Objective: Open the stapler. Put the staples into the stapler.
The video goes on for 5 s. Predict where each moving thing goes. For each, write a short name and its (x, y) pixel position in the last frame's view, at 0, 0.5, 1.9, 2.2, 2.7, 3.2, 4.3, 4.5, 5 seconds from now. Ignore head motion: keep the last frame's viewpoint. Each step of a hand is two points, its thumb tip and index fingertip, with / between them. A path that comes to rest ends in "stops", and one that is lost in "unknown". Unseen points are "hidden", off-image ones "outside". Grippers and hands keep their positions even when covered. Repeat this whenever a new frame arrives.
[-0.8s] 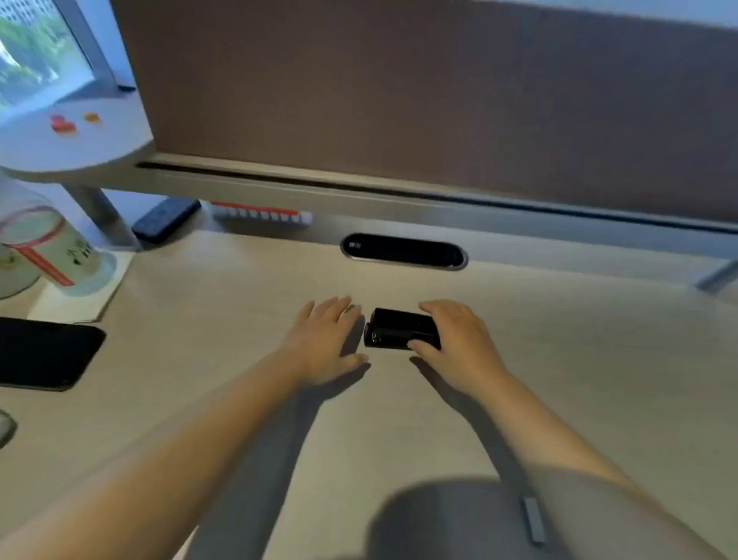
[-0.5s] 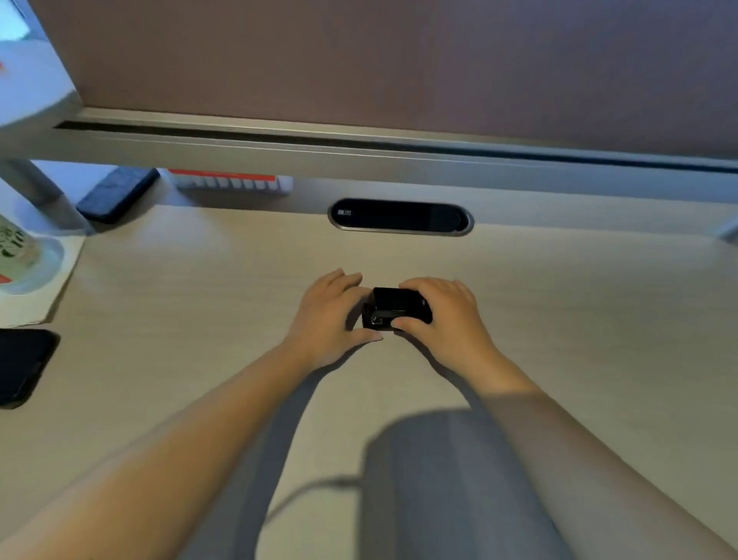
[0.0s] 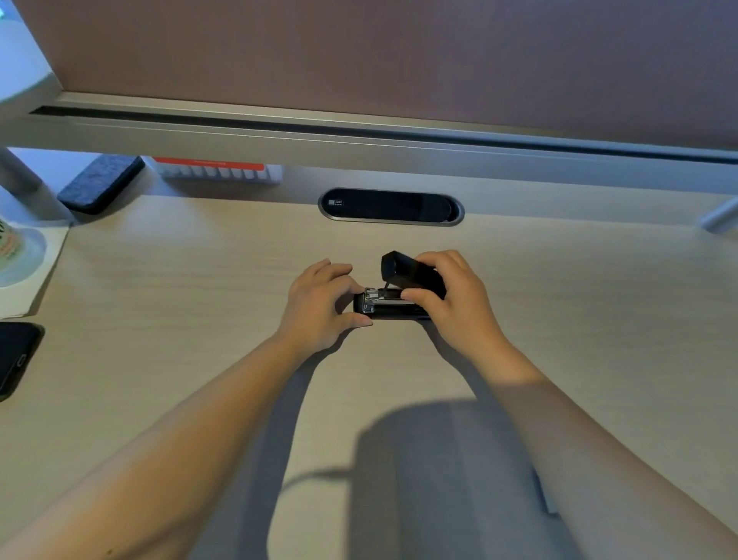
black stapler: (399, 297) (421, 304) (442, 399) (441, 456) outside outside outside outside outside
silver strip of staples: (547, 494) (547, 494) (548, 546) outside outside outside outside stops
left hand: (369, 317)/(359, 290) (370, 316)/(357, 290) (385, 410)/(370, 380) (386, 469)/(368, 431) outside/(371, 546) outside/(365, 551) outside/(363, 551) outside/(341, 531) outside/(338, 532)
right hand: (403, 286)/(406, 266) (476, 275)/(498, 222) (532, 492)/(541, 485) (521, 541)/(517, 519) outside outside outside outside outside

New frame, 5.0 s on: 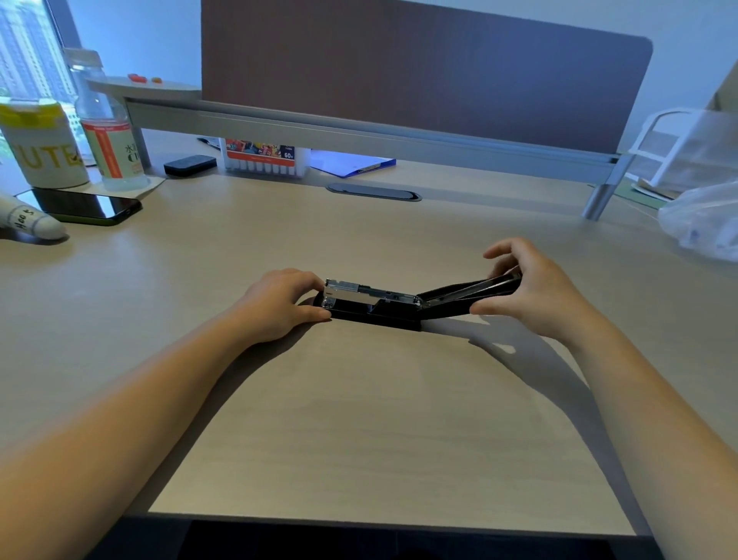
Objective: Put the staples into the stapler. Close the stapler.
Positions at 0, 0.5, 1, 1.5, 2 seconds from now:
black stapler: (381, 307) (381, 304) (367, 294) (376, 297) (375, 297)
left hand: (331, 308)/(328, 287) (337, 311)/(334, 288) (338, 311)/(332, 258) (334, 311)/(346, 255) (334, 310)/(331, 284)
right hand: (464, 306)/(477, 258) (392, 264)/(391, 233) (365, 292)/(364, 250) (401, 311)/(410, 280) (407, 316)/(409, 283)

